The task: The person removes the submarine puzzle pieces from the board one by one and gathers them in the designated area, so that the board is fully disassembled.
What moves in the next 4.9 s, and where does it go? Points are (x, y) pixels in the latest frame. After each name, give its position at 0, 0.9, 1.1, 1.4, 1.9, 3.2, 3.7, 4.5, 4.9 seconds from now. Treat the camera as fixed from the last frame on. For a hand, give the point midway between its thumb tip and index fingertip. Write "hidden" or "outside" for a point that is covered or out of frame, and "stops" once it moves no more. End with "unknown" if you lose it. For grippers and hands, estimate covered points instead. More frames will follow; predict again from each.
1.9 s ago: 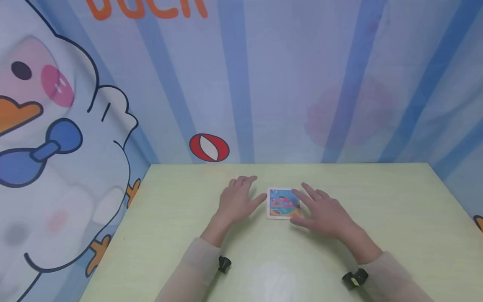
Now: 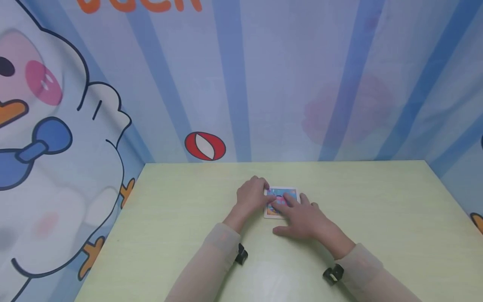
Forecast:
blue corner puzzle piece with purple marking: (272, 192) (271, 193) (271, 193) (271, 193) (272, 192) (252, 190) (223, 192) stops
left hand: (268, 190) (269, 191) (269, 191) (269, 191) (268, 191) (248, 182) (222, 186) (222, 182) (240, 180)

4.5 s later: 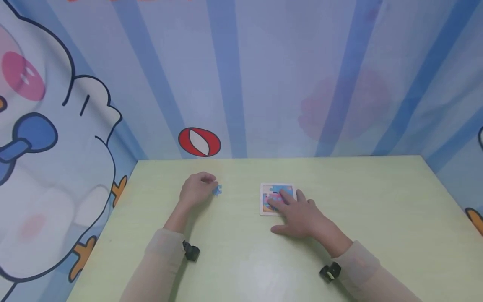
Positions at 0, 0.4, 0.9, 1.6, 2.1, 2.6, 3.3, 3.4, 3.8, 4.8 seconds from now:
blue edge puzzle piece with two tabs: (277, 189) (277, 189) (277, 189) (277, 189) (277, 189) (278, 188) (280, 186) (280, 186) (269, 183) (232, 186)
left hand: (218, 179) (236, 177) (256, 179) (270, 186) (270, 188) (270, 187) (270, 184) (270, 184) (260, 181) (227, 183)

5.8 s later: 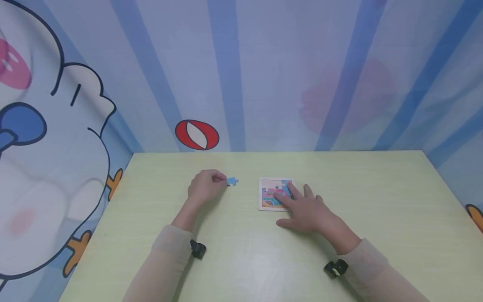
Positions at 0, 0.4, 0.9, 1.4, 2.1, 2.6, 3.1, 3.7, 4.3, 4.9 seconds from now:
light blue corner puzzle piece: (285, 184) (285, 184) (285, 184) (285, 184) (285, 184) (287, 184) (287, 184) (263, 178) (246, 181) (247, 182)
left hand: (227, 178) (234, 178) (253, 180) (274, 184) (280, 185) (280, 186) (279, 184) (257, 177) (242, 179) (242, 181)

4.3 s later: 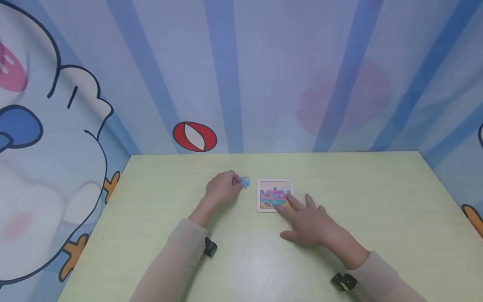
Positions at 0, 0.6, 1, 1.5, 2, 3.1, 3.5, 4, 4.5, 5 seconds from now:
pale pink edge puzzle piece: (266, 195) (266, 195) (266, 195) (266, 195) (266, 195) (267, 194) (263, 194) (234, 195) (213, 197) (212, 198)
left hand: (240, 181) (240, 182) (242, 181) (254, 185) (260, 189) (261, 188) (258, 185) (231, 187) (211, 189) (210, 189)

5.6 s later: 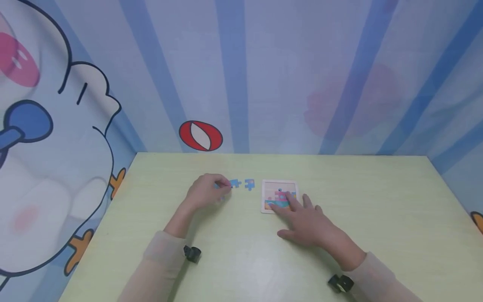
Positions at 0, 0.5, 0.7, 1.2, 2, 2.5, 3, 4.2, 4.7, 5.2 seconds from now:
bright pink puzzle piece: (280, 195) (280, 195) (280, 195) (280, 195) (281, 195) (275, 194) (251, 193) (234, 196) stops
left hand: (230, 185) (251, 186) (260, 187) (274, 192) (275, 190) (270, 187) (248, 184) (232, 187) (242, 186) (264, 187)

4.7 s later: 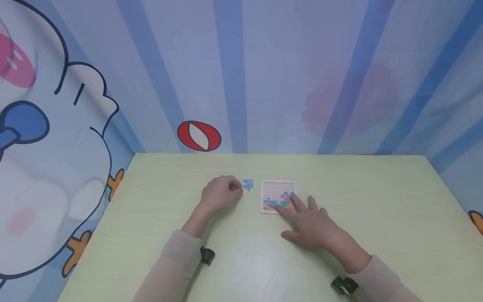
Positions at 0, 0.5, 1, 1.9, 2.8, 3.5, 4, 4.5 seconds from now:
pink and blue edge puzzle piece: (287, 196) (287, 196) (287, 196) (289, 197) (286, 194) (256, 193) (249, 197) (248, 197)
left hand: (241, 186) (263, 187) (280, 192) (281, 192) (277, 187) (250, 186) (243, 189) (242, 188)

